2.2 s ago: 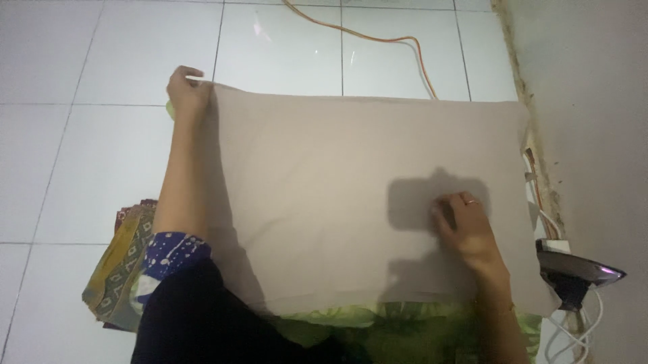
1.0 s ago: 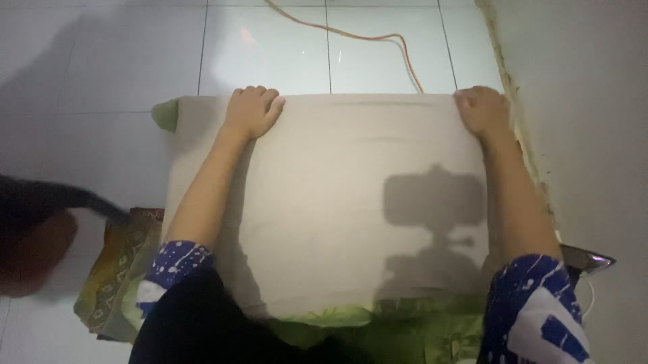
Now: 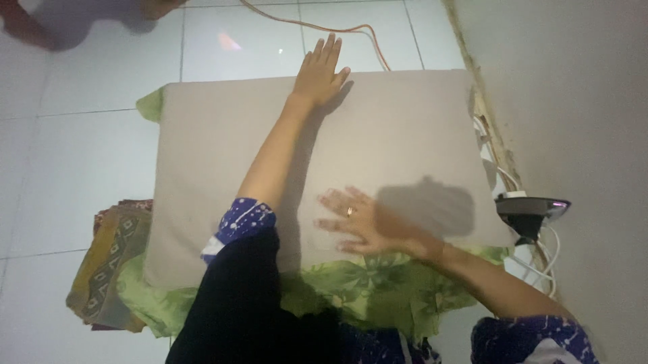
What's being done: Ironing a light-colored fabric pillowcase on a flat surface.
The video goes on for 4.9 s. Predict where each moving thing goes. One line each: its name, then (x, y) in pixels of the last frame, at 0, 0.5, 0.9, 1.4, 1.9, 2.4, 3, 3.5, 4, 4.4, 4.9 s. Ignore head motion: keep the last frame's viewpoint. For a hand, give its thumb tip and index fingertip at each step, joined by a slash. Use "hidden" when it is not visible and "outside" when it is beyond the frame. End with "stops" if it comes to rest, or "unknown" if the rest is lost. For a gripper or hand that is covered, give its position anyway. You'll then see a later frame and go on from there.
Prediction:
left hand: (347, 71)/(337, 39) (389, 237)/(396, 219) (388, 106)/(387, 95) (415, 200)/(437, 170) (328, 152)/(337, 153) (328, 191)/(334, 158) (259, 151)/(265, 147) (306, 144)/(296, 119) (172, 243)/(157, 235) (161, 247)/(149, 253) (161, 244)/(148, 245)
right hand: (338, 244)/(315, 219) (390, 120)/(386, 105) (361, 212)/(347, 179) (433, 144)/(429, 136) (386, 199)/(377, 169) (358, 163)/(346, 154) (328, 254)/(305, 219) (348, 161)/(353, 132) (470, 200)/(492, 181) (517, 247)/(523, 255) (436, 233)/(442, 220)

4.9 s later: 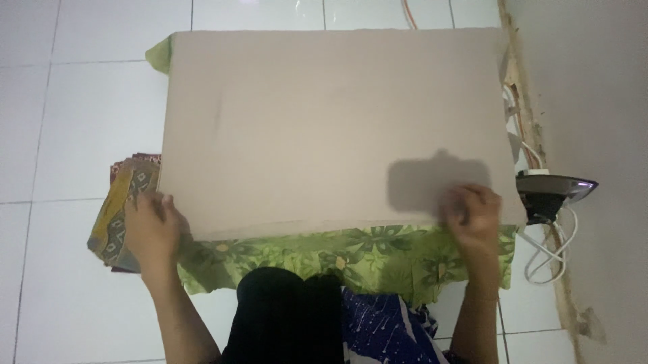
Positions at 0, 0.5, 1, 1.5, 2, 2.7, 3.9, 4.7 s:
left hand: (169, 201)/(157, 201) (169, 211)/(163, 214) (166, 222)/(160, 230) (308, 85)/(295, 59) (224, 134)/(207, 109) (339, 75)/(336, 51) (337, 109)/(342, 88) (349, 134)/(349, 102)
right hand: (447, 207)/(455, 193) (365, 217)/(366, 213) (379, 219)/(368, 220) (321, 94)/(324, 74) (420, 137)/(440, 116) (325, 159)/(323, 123) (356, 223)/(346, 213) (361, 232)/(353, 223)

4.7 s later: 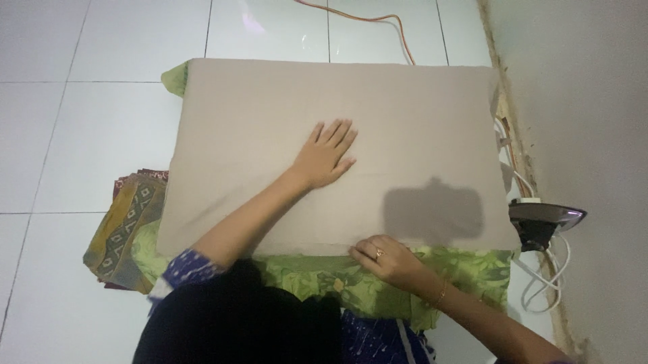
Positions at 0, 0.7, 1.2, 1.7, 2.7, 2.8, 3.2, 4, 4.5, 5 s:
beige fabric pillowcase: (340, 157) (346, 158) (342, 155) (347, 157) (355, 158) (359, 161) (350, 155) (353, 154) (349, 156) (345, 159)
left hand: (351, 159)/(352, 128) (300, 166)/(295, 137) (250, 207)/(237, 177) (270, 197)/(267, 165) (278, 171)/(268, 146) (270, 176)/(254, 151) (186, 194)/(165, 196) (185, 227)/(183, 229) (167, 238)/(164, 237) (285, 264)/(280, 209)
right hand: (361, 257)/(353, 247) (352, 204)/(355, 173) (324, 264)/(319, 229) (274, 255)/(263, 246) (311, 186)/(319, 160) (325, 193)/(333, 161) (334, 219)/(331, 188) (331, 216)/(331, 185) (333, 216)/(333, 186) (328, 251)/(321, 217)

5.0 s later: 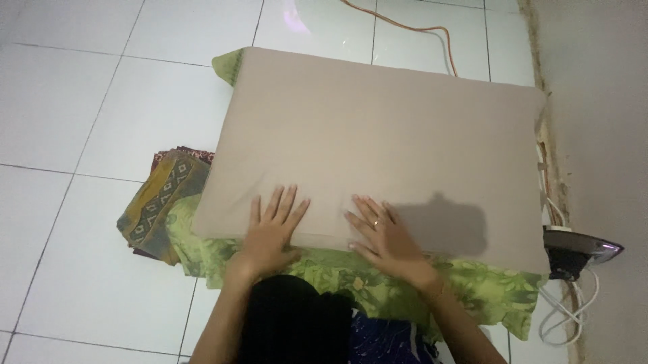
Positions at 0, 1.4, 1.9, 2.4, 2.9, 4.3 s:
black and silver iron: (577, 250) (577, 250) (577, 250) (577, 250) (578, 253) (477, 149)
left hand: (308, 252)/(309, 198) (347, 165)/(346, 136) (284, 163)/(261, 137) (498, 238)/(512, 209) (505, 256)/(517, 232) (360, 182)/(353, 157)
right hand: (351, 245)/(347, 211) (380, 177)/(389, 149) (494, 215)/(513, 201) (540, 269)/(550, 272) (535, 271)/(536, 272) (479, 135)/(499, 114)

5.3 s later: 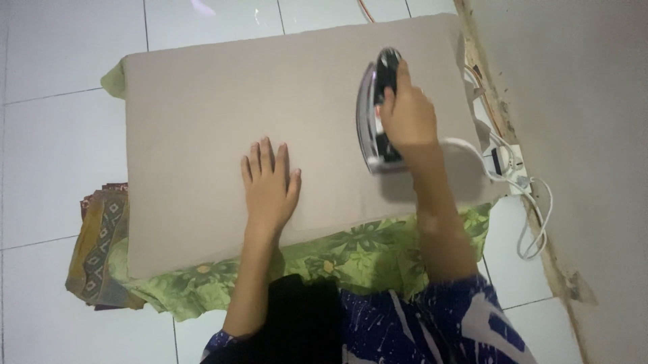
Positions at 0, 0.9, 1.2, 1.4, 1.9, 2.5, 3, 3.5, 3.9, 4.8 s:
black and silver iron: (381, 113) (434, 84) (422, 171) (418, 168) (419, 77) (360, 162) (352, 116) (367, 129) (358, 127) (333, 179)
right hand: (388, 91)/(407, 61) (450, 62)/(464, 34) (439, 157)/(458, 131) (432, 149)/(453, 123) (432, 50)/(460, 22) (374, 145)/(392, 117) (358, 93)/(373, 63) (377, 108)/(388, 76) (367, 106)/(385, 77) (339, 161)/(350, 130)

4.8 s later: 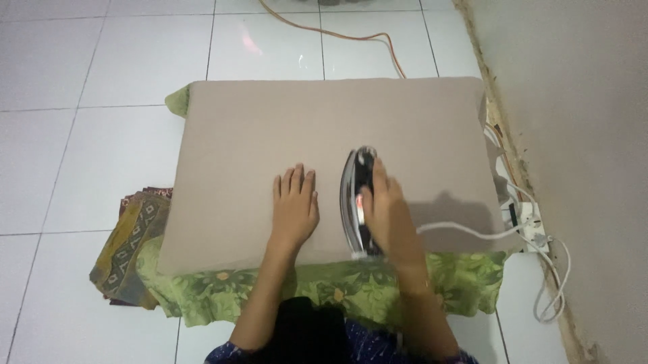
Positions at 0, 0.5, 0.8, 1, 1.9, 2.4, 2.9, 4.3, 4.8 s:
black and silver iron: (361, 202) (360, 175) (363, 205) (360, 209) (364, 206) (358, 176) (362, 198) (361, 207) (354, 175)
left hand: (313, 194)/(310, 172) (306, 193)/(308, 179) (309, 193)/(310, 183) (306, 194)/(307, 185) (292, 193)/(287, 173) stops
right hand: (366, 189)/(379, 163) (363, 159)/(377, 133) (367, 185)/(379, 159) (364, 193)/(375, 167) (369, 189)/(380, 160) (362, 159)/(373, 131) (367, 182)/(381, 153) (367, 190)/(382, 160) (357, 159)/(369, 131)

